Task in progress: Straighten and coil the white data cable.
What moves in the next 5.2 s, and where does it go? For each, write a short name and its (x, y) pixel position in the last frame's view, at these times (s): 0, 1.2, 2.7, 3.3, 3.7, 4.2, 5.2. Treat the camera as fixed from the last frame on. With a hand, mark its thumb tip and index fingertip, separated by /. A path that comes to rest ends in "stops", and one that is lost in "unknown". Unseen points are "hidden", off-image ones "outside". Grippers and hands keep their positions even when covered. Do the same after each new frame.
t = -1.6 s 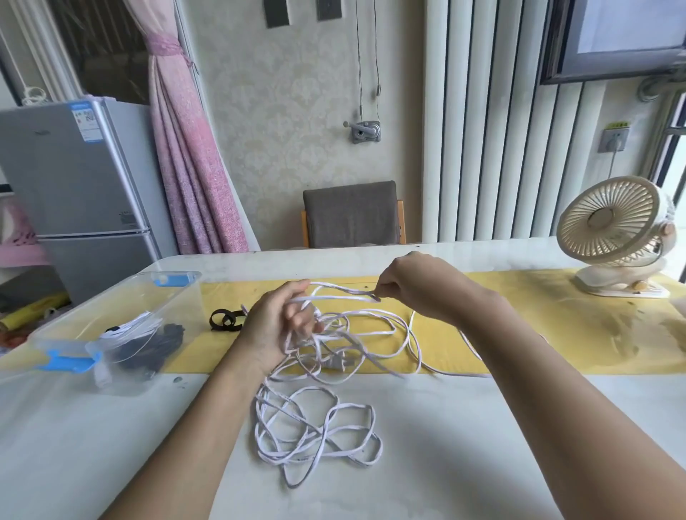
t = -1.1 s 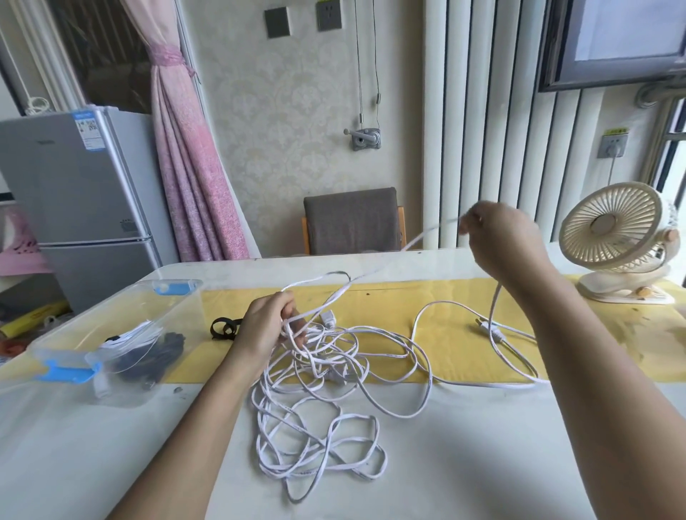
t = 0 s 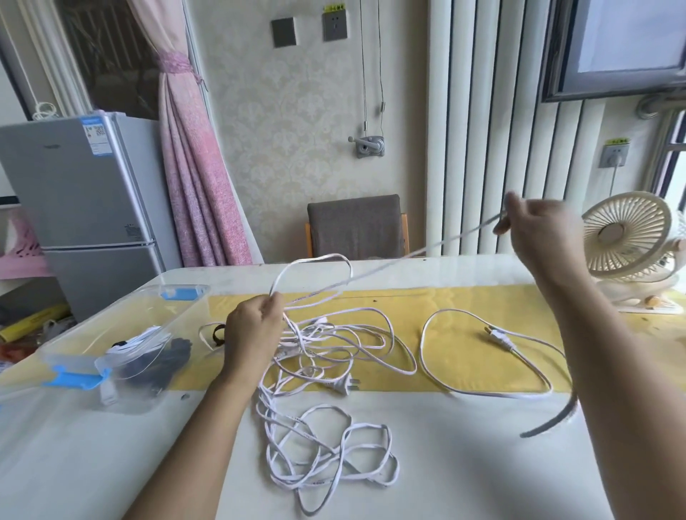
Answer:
white extension cable: (422, 338) (462, 315) (455, 328) (446, 340) (458, 329) (445, 337) (478, 353)
left hand: (276, 297)/(273, 324) (266, 317)/(278, 291) (216, 301)/(227, 303) (296, 309)/(307, 313) (316, 305)/(320, 317) (308, 302)/(292, 325) (294, 323)/(296, 312)
right hand: (509, 199)/(494, 231) (533, 187)/(522, 188) (445, 208)/(443, 223) (446, 287)/(435, 290) (352, 336)/(344, 332) (398, 251)/(396, 260) (325, 354)/(345, 350)

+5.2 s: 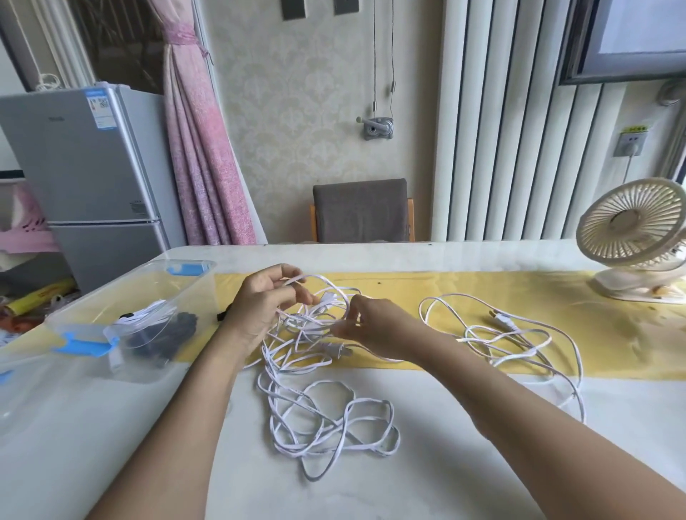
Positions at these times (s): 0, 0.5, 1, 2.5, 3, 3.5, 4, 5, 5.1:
white extension cable: (305, 391) (307, 388) (305, 386) (307, 384) (307, 389) (322, 404) (320, 395) (311, 396) (311, 396)
left hand: (299, 300)/(302, 289) (250, 243)/(249, 266) (291, 239)/(299, 268) (238, 258)/(240, 240) (275, 258)/(278, 237) (348, 277)/(357, 269) (327, 275)/(336, 284) (347, 317)/(332, 324) (346, 310)/(332, 325)
right hand: (330, 331)/(350, 329) (468, 150)/(470, 178) (511, 256)/(501, 248) (552, 236)/(549, 236) (335, 315)/(352, 329) (369, 232)/(371, 257) (512, 209)/(488, 218) (376, 309)/(372, 315) (379, 306)/(377, 316)

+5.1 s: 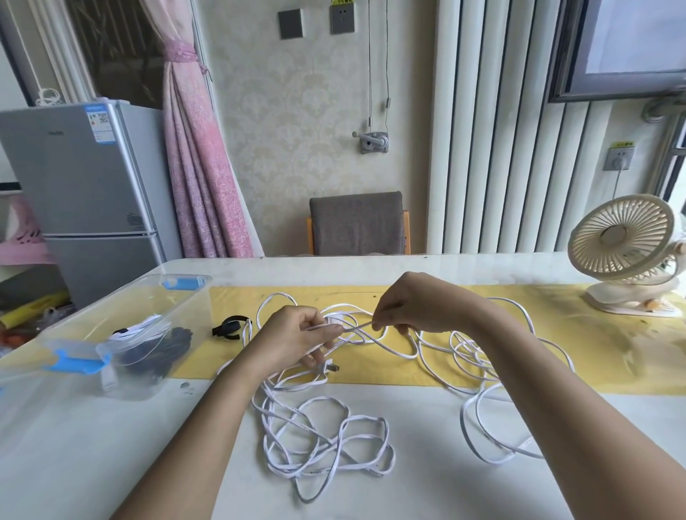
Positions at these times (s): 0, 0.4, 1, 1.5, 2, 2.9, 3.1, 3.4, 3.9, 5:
white extension cable: (472, 359) (505, 343) (487, 358) (507, 355) (496, 359) (477, 356) (485, 357) (480, 364) (504, 361) (460, 374)
white extension cable: (305, 413) (308, 414) (304, 409) (314, 424) (316, 431) (305, 413) (305, 410) (307, 416) stops
left hand: (341, 325)/(327, 340) (300, 286)/(315, 298) (305, 302)/(317, 318) (334, 318)/(345, 332) (361, 349)/(360, 323) (290, 305)/(282, 281) (311, 322)/(308, 337) (340, 322)/(330, 350) (326, 345)/(310, 359) (338, 333)/(345, 302)
right hand: (373, 321)/(372, 331) (343, 349)/(327, 355) (476, 284)/(463, 298) (369, 330)/(359, 318) (361, 353)/(361, 375) (469, 217)/(453, 223) (458, 294)/(455, 303) (417, 340)/(393, 353) (363, 377)/(355, 370) (383, 260)/(392, 280)

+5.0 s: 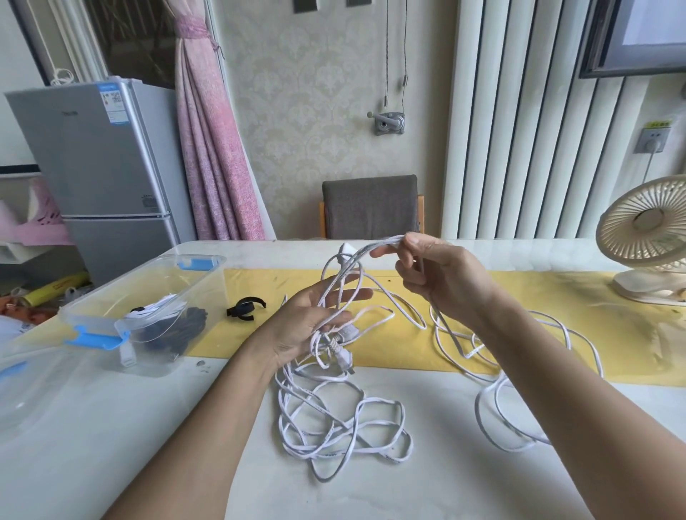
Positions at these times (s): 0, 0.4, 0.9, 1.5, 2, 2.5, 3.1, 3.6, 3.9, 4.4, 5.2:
white extension cable: (482, 359) (482, 358) (483, 357) (489, 347) (527, 339) (518, 340) (489, 357) (506, 347) (506, 339) (500, 336) (511, 336)
white extension cable: (322, 397) (326, 394) (323, 393) (329, 392) (320, 391) (324, 387) (331, 388) (339, 396) (342, 385) (348, 389) (349, 384)
left hand: (354, 316)/(362, 284) (331, 278)/(332, 284) (328, 259)/(358, 255) (333, 264)/(341, 265) (308, 259)/(311, 242) (346, 276)/(344, 254) (331, 271)/(347, 273) (294, 249)/(297, 246) (348, 280)/(331, 318) (347, 257)/(327, 243) (264, 237)/(281, 223)
right hand: (404, 241)/(413, 261) (386, 254)/(403, 286) (392, 299)/(436, 295) (397, 283)/(444, 284) (346, 317)/(338, 312) (355, 286)/(358, 296) (367, 299)/(376, 322) (437, 224)/(434, 229) (458, 212)/(451, 227) (408, 226)/(406, 239) (515, 176)/(512, 183)

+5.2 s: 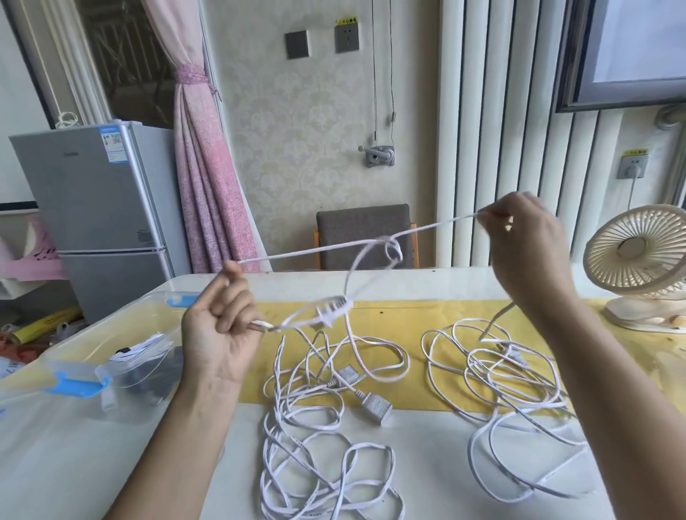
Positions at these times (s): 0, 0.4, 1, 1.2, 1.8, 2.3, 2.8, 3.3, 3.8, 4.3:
white extension cable: (498, 375) (505, 379) (490, 380) (495, 375) (501, 381) (493, 388) (492, 385) (490, 386) (485, 385) (485, 391)
left hand: (249, 276)/(264, 263) (279, 291)/(299, 262) (318, 363)/(331, 354) (293, 340)/(297, 348) (352, 314)/(370, 298) (404, 366)/(360, 273) (367, 315)/(367, 282) (386, 325)/(370, 292) (344, 324)/(343, 292) (353, 311)/(357, 309)
right hand: (493, 212)/(491, 218) (485, 312)/(479, 313) (449, 220)/(433, 244) (500, 198)/(476, 215) (411, 254)/(389, 275) (383, 304)/(388, 308) (383, 263)/(372, 291) (379, 263)/(380, 297) (364, 307)/(359, 309) (363, 323)/(366, 326)

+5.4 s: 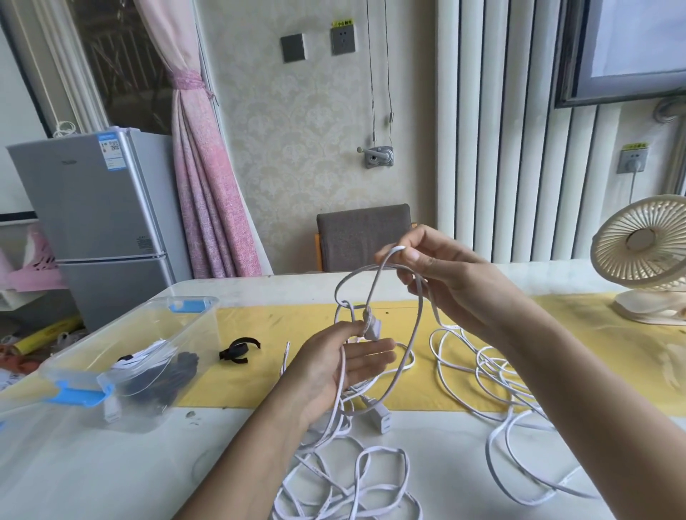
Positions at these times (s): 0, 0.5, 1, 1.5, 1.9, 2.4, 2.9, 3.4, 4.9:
white extension cable: (495, 381) (502, 379) (481, 376) (522, 355) (527, 360) (498, 396) (494, 375) (523, 379) (507, 374)
left hand: (370, 327)/(376, 334) (352, 315)/(341, 325) (370, 310)/(361, 324) (352, 306)/(355, 306) (359, 318)/(369, 310) (359, 309)/(362, 319) (272, 295)/(280, 268) (328, 292)/(335, 316) (348, 297)/(354, 308)
right hand: (402, 253)/(409, 258) (389, 289)/(394, 306) (371, 306)/(372, 322) (361, 320)/(370, 311) (372, 335)/(359, 319) (375, 325)/(370, 318) (482, 241)/(447, 227) (457, 321)/(478, 332) (425, 211)/(427, 242)

